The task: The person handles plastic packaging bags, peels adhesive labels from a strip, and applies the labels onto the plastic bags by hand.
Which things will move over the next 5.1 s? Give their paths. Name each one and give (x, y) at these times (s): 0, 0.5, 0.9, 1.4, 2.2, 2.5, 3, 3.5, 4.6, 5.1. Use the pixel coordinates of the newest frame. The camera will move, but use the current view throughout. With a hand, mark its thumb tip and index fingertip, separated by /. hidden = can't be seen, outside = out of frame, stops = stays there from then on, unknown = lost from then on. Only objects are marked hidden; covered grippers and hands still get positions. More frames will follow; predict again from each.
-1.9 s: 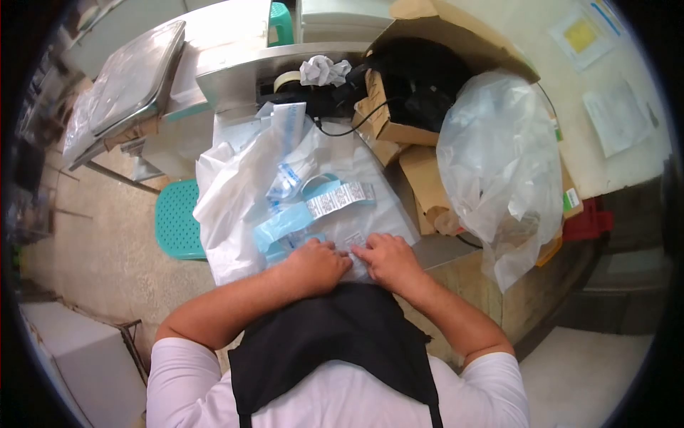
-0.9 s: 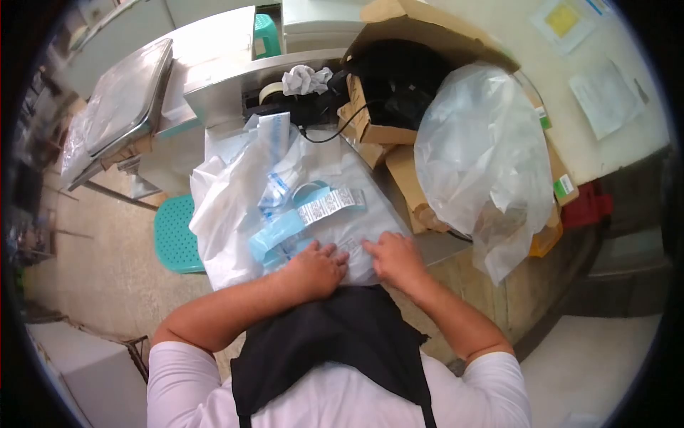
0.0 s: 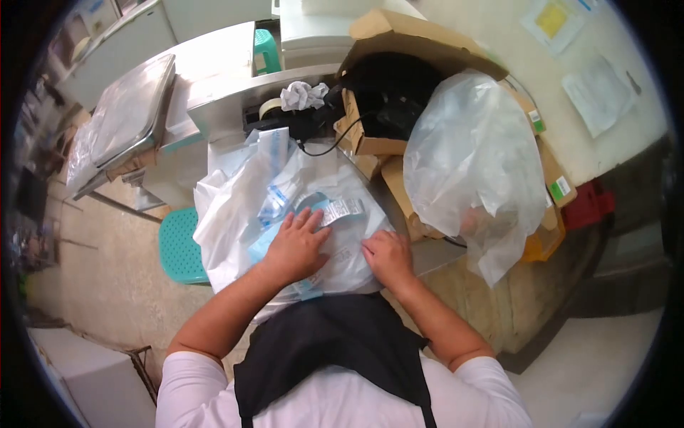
blue-backed strip of white labels: (318, 214) (286, 217) (288, 222) (281, 225) (311, 274) stops
large stuffed translucent plastic bag: (476, 169) (476, 169) (476, 169) (476, 169) (476, 169) (476, 169) (476, 169) (498, 156) hidden (534, 145)
clear plastic bag with blue print: (347, 233) (336, 230) (340, 222) (371, 257) (351, 267) (348, 259) (390, 322) (546, 262) outside (520, 68)
left hand: (323, 258)/(326, 230) (290, 247)/(279, 218) (296, 254)/(285, 223) (293, 251)/(285, 230) (309, 245)/(319, 247) (303, 225)/(313, 231) (394, 310)/(392, 291) (511, 281)/(541, 264) unknown
right hand: (363, 254)/(365, 246) (362, 249)/(365, 244) (395, 222)/(387, 226) (458, 232)/(446, 240) (386, 292)/(402, 293) (393, 283)/(407, 285) (378, 317)/(367, 294) (505, 161)/(493, 164) (269, 253)/(218, 164) (569, 148)/(554, 133)

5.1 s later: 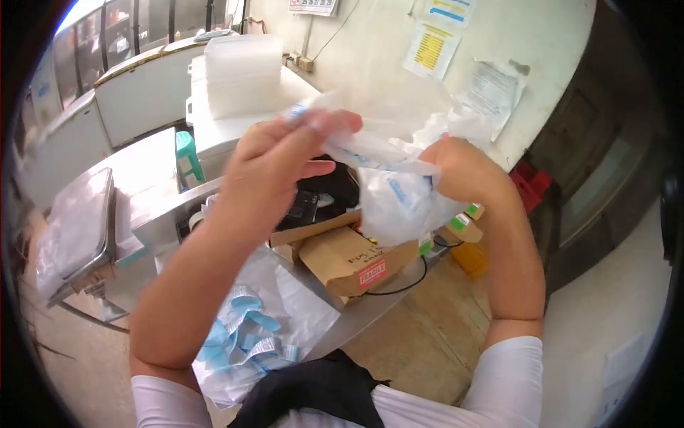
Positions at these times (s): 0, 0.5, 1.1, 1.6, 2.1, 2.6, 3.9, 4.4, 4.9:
blue-backed strip of white labels: (244, 330) (244, 330) (244, 330) (184, 334) (184, 328) (172, 327) (201, 317) (208, 321) (212, 320)
clear plastic bag with blue print: (353, 148) (364, 170) hidden hidden hidden hidden hidden hidden hidden
left hand: (327, 118)/(351, 122) (357, 161)/(364, 166) (208, 315)/(206, 299) (183, 341)/(184, 325) (209, 346)/(205, 321) (206, 357)/(205, 352) (229, 343)/(235, 333) (241, 346)/(244, 339) (242, 346)/(246, 338)
right hand: (436, 181)/(419, 175) (418, 187)/(405, 182) (294, 332)/(294, 320) (258, 289)/(261, 286) (242, 252)/(235, 247) (209, 267)/(208, 239) (238, 334)/(232, 326) (243, 338)/(235, 330) (245, 341)/(238, 334)

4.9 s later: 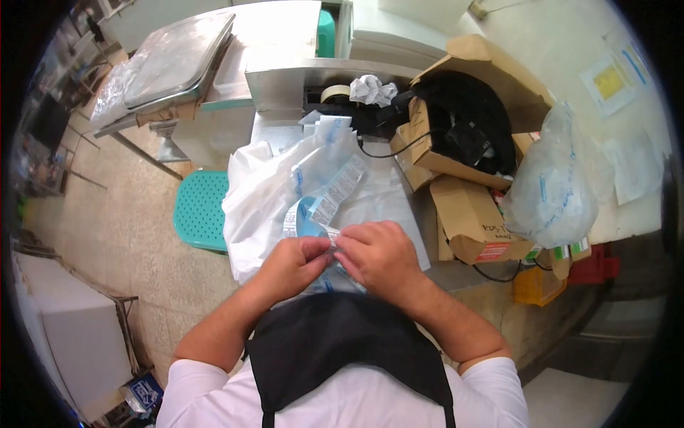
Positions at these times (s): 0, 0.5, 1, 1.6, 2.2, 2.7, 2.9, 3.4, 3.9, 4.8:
clear plastic bag with blue print: (379, 201) (379, 201) (379, 201) (379, 201) (379, 201) (379, 201) (379, 201) (379, 201) (392, 211) (405, 241)
left hand: (331, 259)/(339, 250) (306, 248)/(313, 237) (291, 226)/(299, 197) (346, 257)/(367, 240) (347, 268)/(360, 244) (356, 273)/(367, 242) (362, 269)/(369, 235) (360, 270)/(366, 236) (378, 244)/(383, 229) (396, 269)/(396, 267)
right hand: (344, 257)/(342, 246) (376, 212)/(376, 206) (384, 228)/(390, 230) (380, 243)/(383, 244) (397, 240)/(386, 227) (395, 244)/(404, 228) (387, 247)/(394, 232) (389, 246)/(396, 233) (390, 242)/(393, 238) (419, 272)/(414, 273)

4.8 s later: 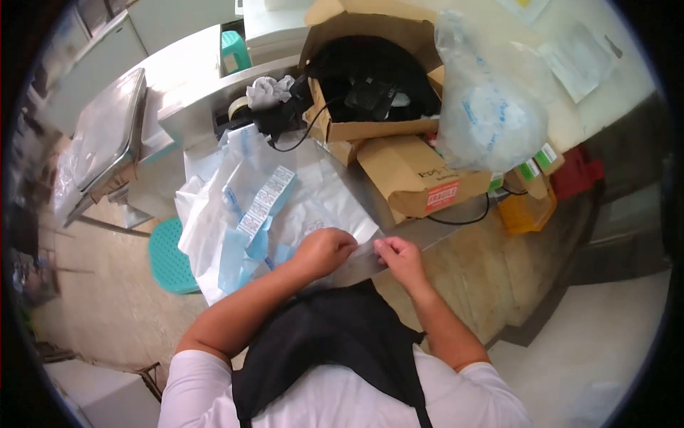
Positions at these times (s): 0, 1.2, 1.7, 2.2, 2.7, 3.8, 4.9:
clear plastic bag with blue print: (326, 219) (314, 200) (316, 199) (324, 203) (325, 205) (334, 196) (327, 202)
left hand: (350, 248)/(351, 247) (288, 196)/(352, 212) (324, 221)/(330, 225) (320, 224)/(322, 229) (304, 211)/(308, 223) (285, 186)/(335, 192) (313, 217)/(313, 225)
right hand: (376, 243)/(374, 246) (310, 230)/(334, 189) (320, 229)/(329, 195) (352, 222)/(356, 210) (350, 229)/(359, 212) (303, 222)/(320, 188) (347, 211)/(341, 211)

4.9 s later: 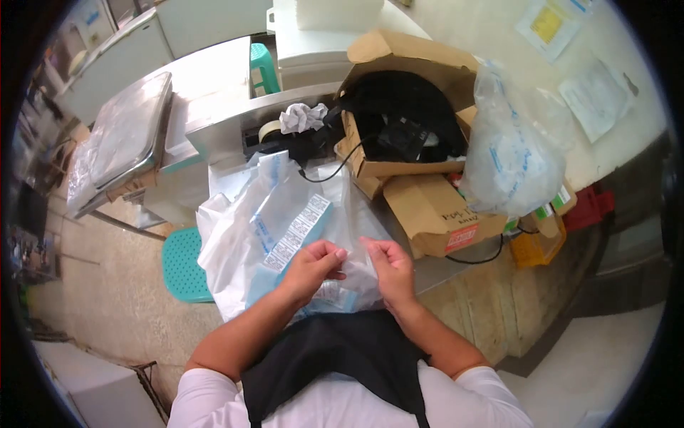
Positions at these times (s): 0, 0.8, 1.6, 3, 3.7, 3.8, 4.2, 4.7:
blue-backed strip of white labels: (284, 249) (278, 240) (292, 272) (292, 272) (292, 272) (287, 267) (253, 251) (276, 264)
clear plastic bag with blue print: (353, 235) (395, 227) (612, 164) (527, 124) (511, 138) stops
left hand: (340, 250)/(339, 257) (343, 283)/(325, 239) (440, 241)/(450, 193) (448, 120)/(459, 83) (251, 291)/(240, 278) (258, 288)/(248, 283) (199, 281)/(197, 267) (272, 323)/(286, 300)
right hand: (372, 246)/(366, 245) (438, 237)/(435, 218) (660, 193)/(659, 175) (578, 119)/(572, 108) (337, 287)/(337, 280) (333, 289)/(333, 282) (318, 283)/(319, 279) (285, 255)/(283, 259)

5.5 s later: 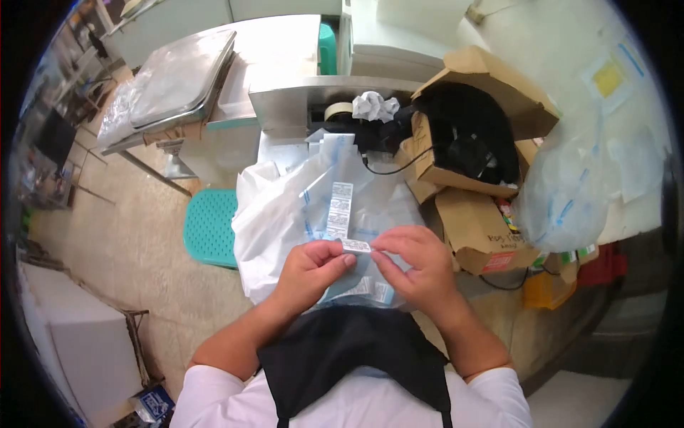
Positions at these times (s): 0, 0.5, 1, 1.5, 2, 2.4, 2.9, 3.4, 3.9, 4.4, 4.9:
blue-backed strip of white labels: (342, 230) (336, 231) (330, 233) (331, 234) (324, 235) (332, 221) (325, 216) (316, 228) (316, 228) (316, 228) (319, 214)
clear plastic bag with blue print: (383, 212) (383, 212) (383, 212) (383, 212) (383, 212) (383, 212) (383, 212) (383, 212) (383, 212) (383, 212) (385, 231)
left hand: (350, 261)/(356, 256) (346, 271)/(351, 262) (343, 276)/(346, 268) (325, 280)/(328, 269) (294, 256)/(301, 229) (315, 277)/(321, 266) (313, 274)/(318, 261) (349, 286)/(368, 270) (352, 288)/(367, 264) (350, 287)/(363, 260) (336, 271)/(341, 238)
right hand: (379, 257)/(380, 242) (362, 262)/(361, 252) (357, 270)/(359, 263) (359, 257)/(362, 252) (379, 232)/(380, 227) (384, 252)/(386, 251) (380, 264)/(386, 266) (378, 268)/(382, 267) (389, 267)/(382, 258) (409, 250)/(414, 235) (407, 255)/(410, 255)

